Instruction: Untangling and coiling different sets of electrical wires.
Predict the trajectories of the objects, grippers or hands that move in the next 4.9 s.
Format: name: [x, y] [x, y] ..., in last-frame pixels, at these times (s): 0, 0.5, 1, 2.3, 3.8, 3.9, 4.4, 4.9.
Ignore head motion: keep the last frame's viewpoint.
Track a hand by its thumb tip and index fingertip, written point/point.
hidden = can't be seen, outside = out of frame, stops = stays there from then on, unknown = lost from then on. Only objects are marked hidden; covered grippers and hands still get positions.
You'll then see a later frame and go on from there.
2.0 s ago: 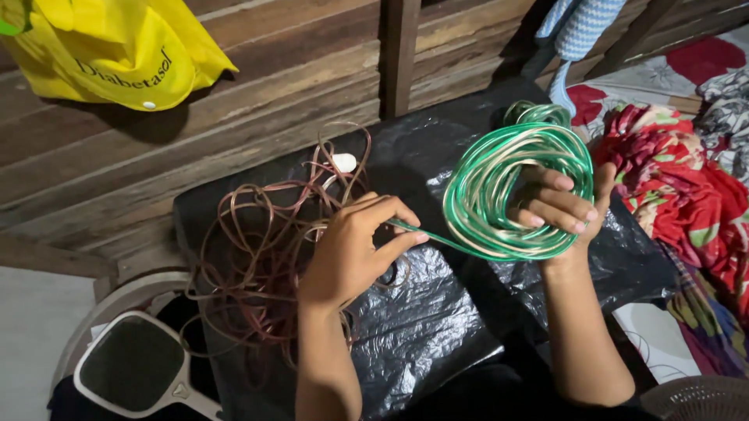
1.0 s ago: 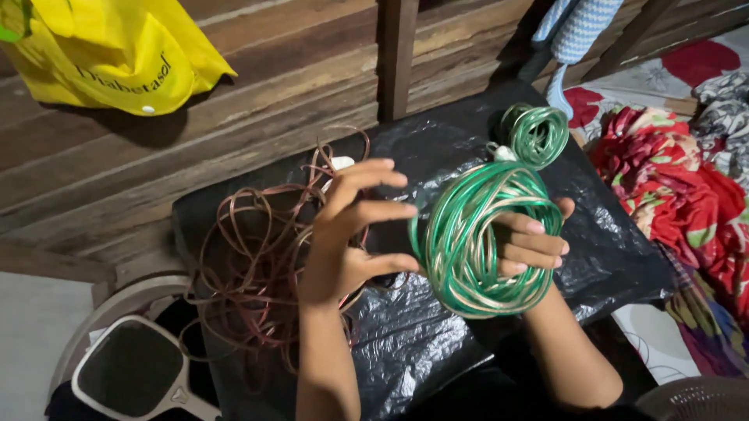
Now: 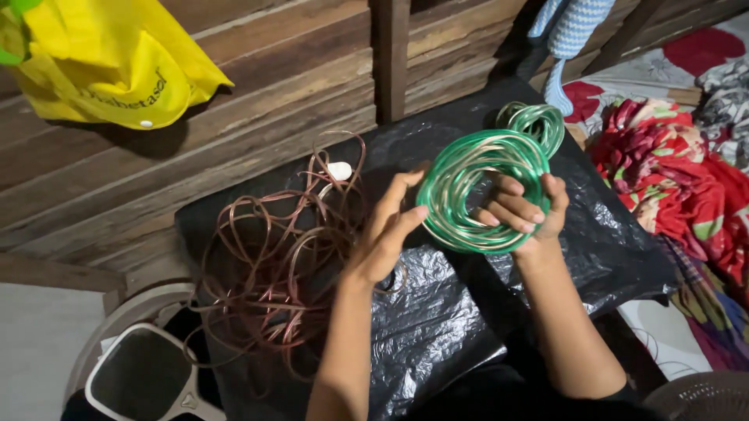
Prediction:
large green wire coil: [485, 192] [483, 187] [494, 175] [467, 154] [455, 146] stops
reddish-brown wire with white plug: [281, 263] [281, 263] [281, 263] [281, 263] [281, 263] [281, 263] [318, 269] [329, 259]
left hand: [426, 208]/[431, 177] [465, 195]/[437, 175] [471, 176]/[452, 164] [447, 157]/[432, 145] [228, 184]/[209, 156] [220, 194]/[198, 174] [304, 207]/[278, 182] [301, 210]/[267, 184]
right hand: [553, 176]/[525, 196] [529, 181]/[508, 195] [533, 161]/[495, 173] [480, 154]/[509, 138] [375, 235]/[378, 223] [359, 231]/[367, 226] [357, 202]/[369, 193] [392, 204]/[403, 192]

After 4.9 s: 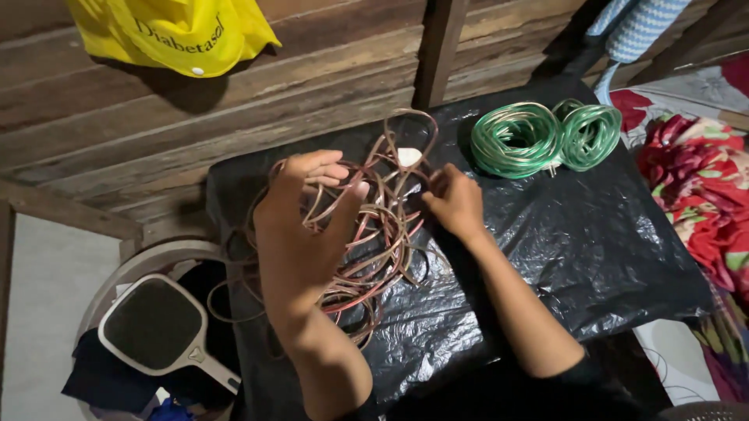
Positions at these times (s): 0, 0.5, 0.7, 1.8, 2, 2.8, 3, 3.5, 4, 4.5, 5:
reddish-brown wire with white plug: [360, 240] [375, 239] [377, 249] [372, 246] [331, 236] [365, 244] [365, 244] [353, 229] [368, 227] [359, 229] [347, 234]
left hand: [363, 183]/[334, 152] [401, 193]/[376, 158] [416, 209]/[391, 169] [397, 196]/[387, 161] [447, 230]/[441, 200] [384, 205]/[379, 204] [390, 204]/[383, 199] [502, 263]/[492, 212] [500, 247]/[498, 229] [480, 267]/[489, 254] [474, 257]/[477, 247]
right hand: [425, 195]/[437, 184] [463, 186]/[468, 176] [464, 183]/[463, 179] [632, 151]/[621, 153] [628, 147]/[620, 148] [703, 147]/[704, 152] [678, 148]/[672, 150] [549, 185]/[543, 158] [577, 156]/[522, 155] [584, 152]/[565, 160] [607, 167]/[567, 182]

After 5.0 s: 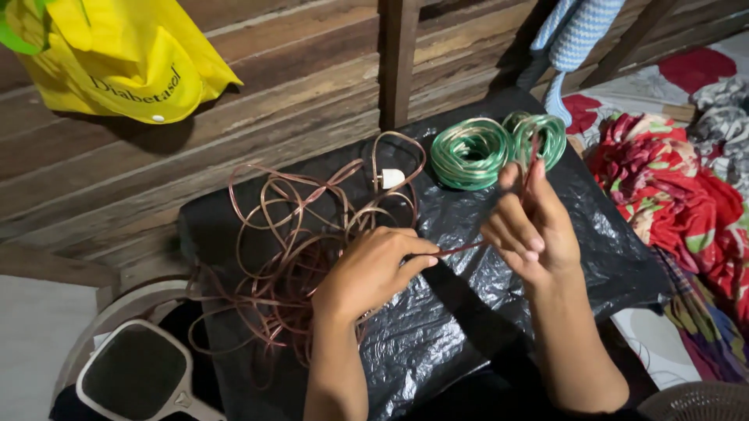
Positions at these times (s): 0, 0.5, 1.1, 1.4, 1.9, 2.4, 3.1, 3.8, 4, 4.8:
left hand: [436, 263]/[439, 253] [415, 244]/[431, 225] [415, 229]/[410, 222] [445, 238]/[440, 229] [457, 225]/[445, 219] [457, 231]/[448, 206] [458, 222]/[446, 207] [459, 215]/[450, 202] [463, 215]/[452, 205] [445, 266]/[447, 246]
right hand: [544, 166]/[509, 184] [490, 256]/[473, 293] [441, 250]/[429, 263] [459, 216]/[452, 211] [473, 185]/[444, 177] [494, 171]/[453, 175] [492, 170]/[471, 192] [475, 172]/[450, 184] [482, 171]/[455, 185] [568, 157]/[574, 181]

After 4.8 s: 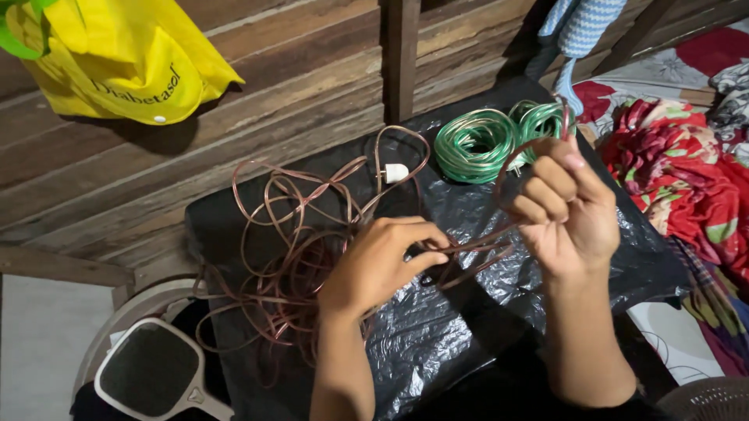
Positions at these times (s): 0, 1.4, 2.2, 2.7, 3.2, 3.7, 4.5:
reddish-brown wire with white plug: [302, 255] [289, 258] [286, 255] [290, 255] [297, 257] stops
left hand: [447, 263]/[449, 243] [386, 199]/[395, 183] [411, 227]/[420, 204] [430, 253]/[441, 243] [451, 261]/[458, 254] [446, 239]/[448, 227] [424, 200]/[431, 186]
right hand: [575, 149]/[580, 173] [533, 195]/[542, 227] [510, 187]/[510, 221] [495, 180]/[490, 213] [468, 198]/[464, 228] [447, 229]/[461, 262] [514, 180]/[503, 233]

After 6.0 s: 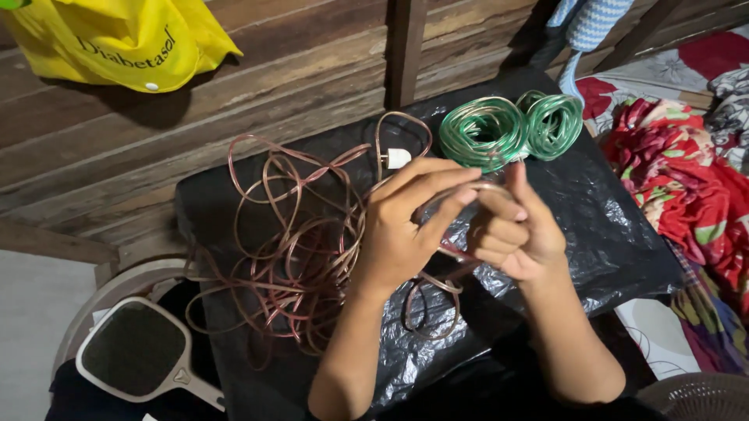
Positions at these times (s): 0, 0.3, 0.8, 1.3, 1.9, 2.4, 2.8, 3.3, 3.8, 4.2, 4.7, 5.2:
reddish-brown wire with white plug: [307, 246] [311, 243] [313, 240] [306, 240] [307, 241] [314, 240] [316, 241] [315, 241] [314, 240] [312, 241] [303, 243] [289, 244]
left hand: [472, 193]/[472, 174] [456, 182]/[469, 163] [457, 186]/[459, 170] [448, 201]/[464, 180] [461, 211]/[478, 197] [462, 189]/[475, 191] [458, 191]/[463, 200] [455, 192]/[459, 202] [462, 183]/[472, 186] [477, 228]/[462, 232] [404, 172]/[411, 159] [386, 178]/[394, 160]
right hand: [524, 165]/[524, 218] [533, 158]/[531, 213] [517, 159]/[519, 216] [513, 158]/[508, 212] [490, 172]/[483, 229] [531, 164]/[533, 221] [520, 169]/[514, 226] [509, 183]/[515, 233] [530, 168]/[538, 213] [711, 139]/[704, 185] outside [630, 163]/[624, 220]

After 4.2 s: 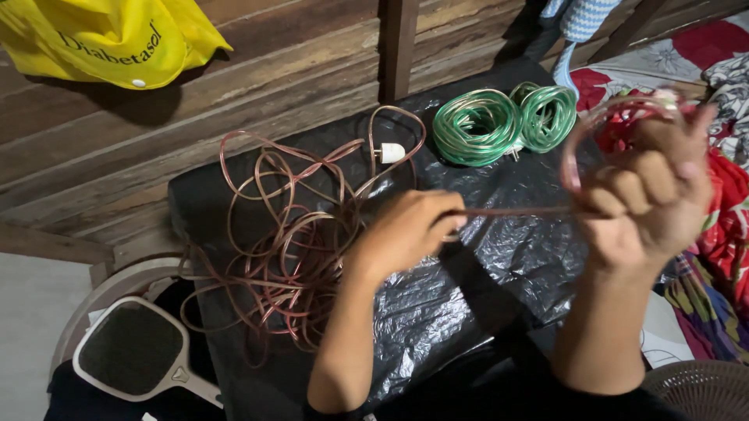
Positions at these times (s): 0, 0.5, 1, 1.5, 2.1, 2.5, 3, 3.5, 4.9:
reddish-brown wire with white plug: [304, 241] [293, 244] [279, 245] [281, 246] [299, 245] [294, 243] [292, 243] [305, 242] [311, 244]
left hand: [468, 225]/[454, 229] [394, 170]/[399, 157] [375, 176]/[382, 158] [400, 192]/[395, 172] [432, 199]/[440, 189] [390, 183]/[408, 176] [371, 175]/[394, 169] [442, 201]/[448, 188] [500, 232]/[494, 213]
right hand: [698, 132]/[691, 178] [742, 147]/[743, 231] [618, 157]/[613, 214] [535, 185]/[528, 229] [480, 211]/[470, 213] [493, 224]/[486, 225] [520, 237]/[504, 213] [487, 205]/[472, 211] [554, 131]/[525, 174]

